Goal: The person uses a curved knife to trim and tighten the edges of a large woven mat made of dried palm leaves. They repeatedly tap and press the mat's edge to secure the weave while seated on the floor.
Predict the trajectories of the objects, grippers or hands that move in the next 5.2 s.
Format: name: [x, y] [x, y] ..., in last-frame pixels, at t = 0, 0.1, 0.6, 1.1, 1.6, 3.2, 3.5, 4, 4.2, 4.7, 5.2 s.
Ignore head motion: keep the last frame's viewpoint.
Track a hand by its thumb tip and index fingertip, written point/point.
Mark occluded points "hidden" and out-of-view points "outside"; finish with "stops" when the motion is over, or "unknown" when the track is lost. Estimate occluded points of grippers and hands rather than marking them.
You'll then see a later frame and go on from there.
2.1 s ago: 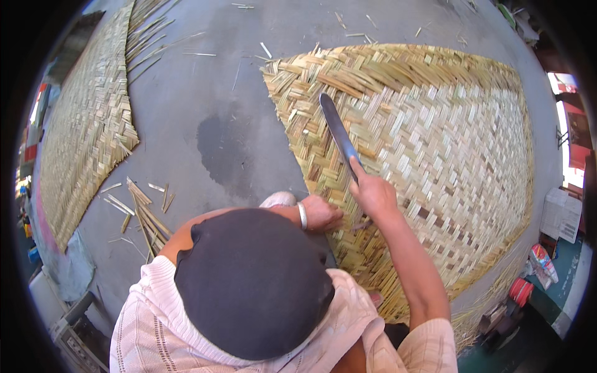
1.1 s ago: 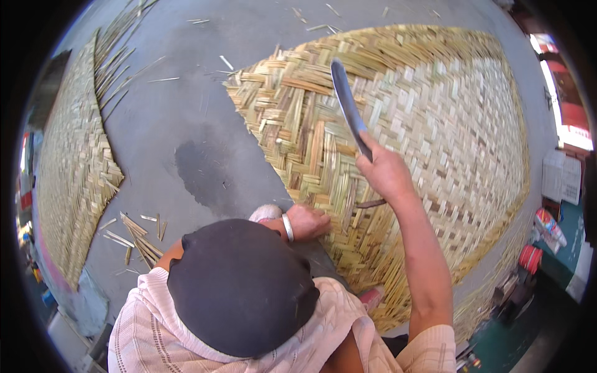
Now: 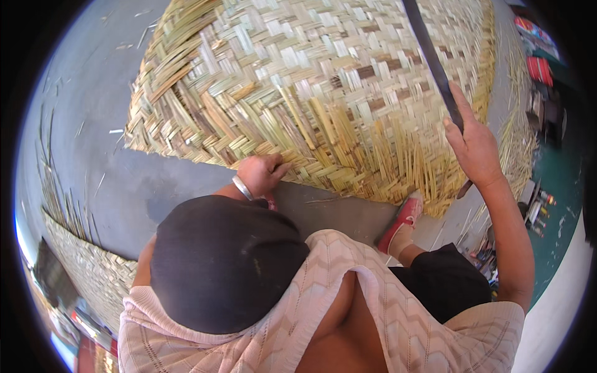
long curved metal knife: [442, 84] [466, 116] [465, 189] [425, 164] [413, 165] [425, 159] [426, 155] [435, 162] [441, 155] [363, 172] [349, 140]
left hand: [286, 166]/[277, 167] [283, 168]/[276, 166] [352, 175]/[346, 164] [350, 175]/[351, 171] [354, 181]/[348, 180] [353, 171]/[355, 168] [356, 169]/[357, 167] [373, 170]/[376, 165] [312, 130]/[298, 125] [293, 106]/[291, 110] [295, 80]/[278, 70]
right hand: [446, 121]/[453, 82] [463, 149]/[474, 116] [451, 208]/[464, 196] [424, 190]/[428, 174] [415, 195]/[422, 177] [426, 191]/[429, 167] [427, 191]/[430, 167] [435, 188]/[436, 162] [445, 185]/[442, 160] [402, 198]/[386, 174] [392, 151]/[366, 134]

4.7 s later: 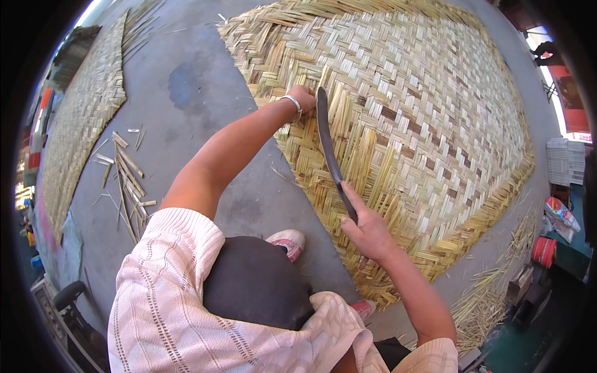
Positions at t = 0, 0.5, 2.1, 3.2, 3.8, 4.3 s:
long curved metal knife: [332, 163] [341, 140] [344, 120] [329, 132] [321, 133] [324, 135]
left hand: [322, 100]/[319, 103] [338, 82]/[334, 73] [292, 189]/[294, 188] [321, 96]/[316, 107] [315, 99]/[306, 101] [320, 106]/[304, 109]
right hand: [350, 221]/[350, 185] [369, 176]/[357, 149] [354, 143]/[354, 129] [330, 154]/[333, 143] [316, 154]/[324, 141] [323, 157]/[326, 147]

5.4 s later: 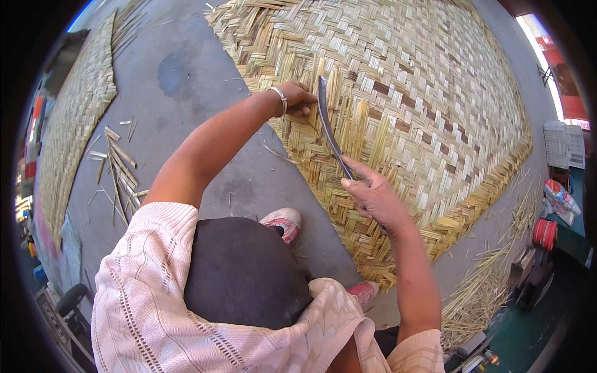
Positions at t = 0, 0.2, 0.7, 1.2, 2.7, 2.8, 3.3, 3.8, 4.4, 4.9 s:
long curved metal knife: [334, 146] [325, 141] [323, 122] [321, 121] [348, 170] [352, 163] [379, 169] [319, 161] [336, 134] [328, 134]
left hand: [314, 98]/[313, 100] [311, 98]/[311, 100] [312, 79]/[312, 85] [317, 84]/[308, 88] [313, 93]/[300, 95] [312, 99]/[299, 95] [331, 104]/[327, 102] [321, 104]/[314, 108] [320, 91]/[318, 98] [320, 95]/[312, 100]
right hand: [343, 183]/[342, 161] [335, 166]/[332, 151] [327, 139]/[329, 134] [317, 140]/[323, 129] [354, 207]/[358, 183] [355, 199]/[359, 177] [380, 201]/[380, 175] [334, 194]/[331, 171] [342, 155]/[343, 146] [325, 155]/[331, 143]

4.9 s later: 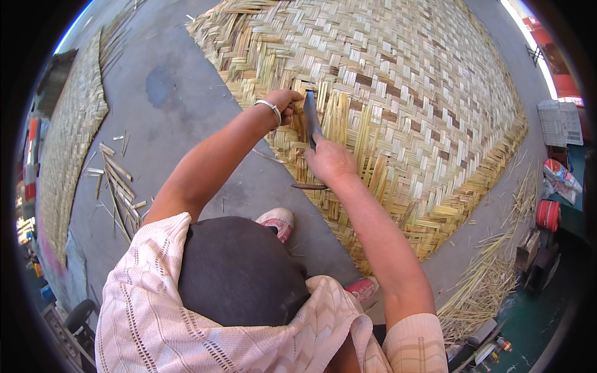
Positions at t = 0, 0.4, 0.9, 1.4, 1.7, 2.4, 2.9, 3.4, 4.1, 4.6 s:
long curved metal knife: [312, 131] [314, 130] [322, 151] [343, 179] [349, 145] [350, 136] [374, 123] [349, 150] [335, 160] [328, 149]
left hand: [303, 94]/[295, 98] [308, 95]/[301, 100] [309, 109]/[291, 104] [310, 85]/[329, 75] [312, 79]/[319, 79] [318, 110]/[314, 107] [310, 116]/[308, 111] [313, 116]/[310, 117] [311, 116]/[306, 122] [312, 107]/[310, 116]
right hand: [311, 151]/[317, 139] [312, 152]/[317, 139] [326, 178]/[330, 163] [371, 213]/[363, 184] [376, 177]/[370, 153] [364, 151]/[361, 137] [380, 156]/[384, 135] [357, 188]/[357, 163] [344, 182]/[341, 169] [331, 172]/[335, 157]

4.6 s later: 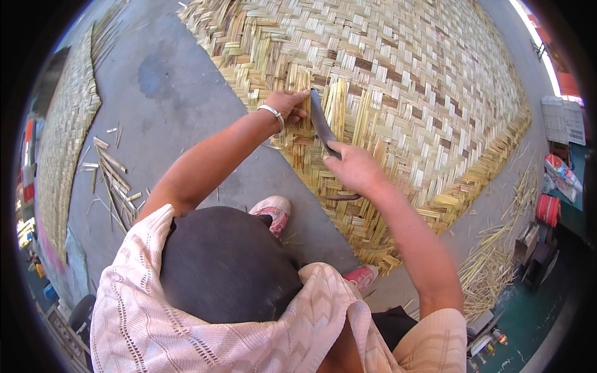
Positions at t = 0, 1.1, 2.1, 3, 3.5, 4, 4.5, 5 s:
long curved metal knife: [326, 135] [343, 173] [355, 147] [338, 153] [330, 144] [327, 140] [355, 189] [364, 171]
left hand: [310, 91]/[307, 100] [310, 106]/[298, 102] [319, 114]/[316, 119] [317, 116]/[311, 121] [319, 103]/[314, 110] [324, 108]/[314, 113] [320, 108]/[308, 105] [329, 125]/[323, 127]
right hand: [329, 159]/[333, 143] [356, 210]/[356, 188] [366, 158]/[354, 149] [351, 173]/[347, 162] [331, 169]/[336, 154] [329, 166]/[332, 150] [369, 227]/[371, 197] [377, 214]/[377, 186]

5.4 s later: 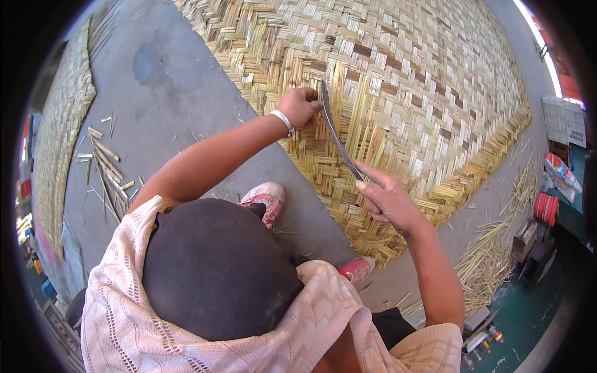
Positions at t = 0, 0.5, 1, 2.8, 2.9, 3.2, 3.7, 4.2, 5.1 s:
long curved metal knife: [342, 153] [353, 135] [352, 123] [330, 133] [330, 132] [329, 132] [339, 148] [364, 155] [358, 132]
left hand: [321, 102]/[320, 104] [332, 69]/[326, 64] [319, 137]/[306, 136] [321, 100]/[314, 107] [322, 99]/[314, 108] [326, 98]/[303, 98] [322, 114]/[299, 106] [326, 75]/[348, 74] [323, 91]/[318, 89]
right hand: [360, 187]/[352, 167] [378, 173]/[375, 148] [367, 152]/[367, 135] [330, 158]/[334, 138] [330, 158]/[333, 139] [331, 157]/[334, 138] [345, 182]/[347, 158] [395, 195]/[388, 165] [374, 157]/[369, 140]

